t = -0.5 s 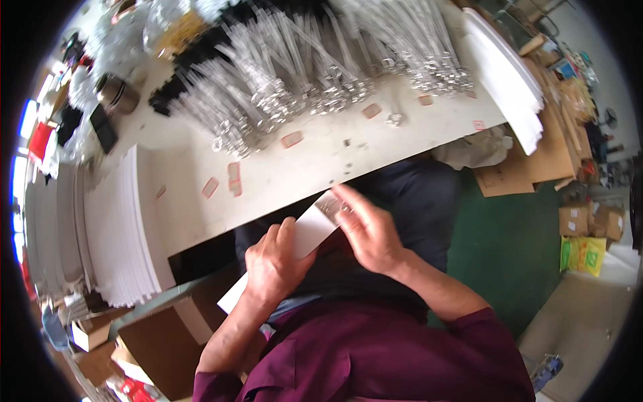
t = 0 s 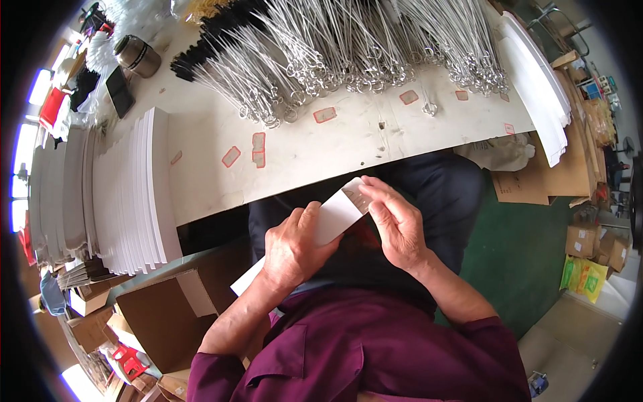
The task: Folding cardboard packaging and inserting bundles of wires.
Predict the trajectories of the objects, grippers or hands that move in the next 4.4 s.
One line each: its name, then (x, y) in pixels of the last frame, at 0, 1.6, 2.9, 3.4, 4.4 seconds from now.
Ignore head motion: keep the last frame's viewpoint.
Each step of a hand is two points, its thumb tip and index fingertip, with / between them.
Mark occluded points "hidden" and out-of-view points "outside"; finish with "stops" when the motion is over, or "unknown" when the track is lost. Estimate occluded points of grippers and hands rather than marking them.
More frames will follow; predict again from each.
long white cardboard box: (327, 221) (332, 233) (338, 224) (339, 222) (338, 231)
bundle of looped metal wires: (359, 197) (359, 210) hidden hidden hidden
left hand: (336, 237)/(317, 204) (335, 245)/(323, 217) (348, 244)/(330, 204) (351, 238)/(336, 196) (352, 239)/(332, 207)
right hand: (366, 208)/(360, 190) (373, 205)/(377, 205) (367, 213)/(363, 201) (365, 204)/(360, 183) (341, 220)/(340, 218)

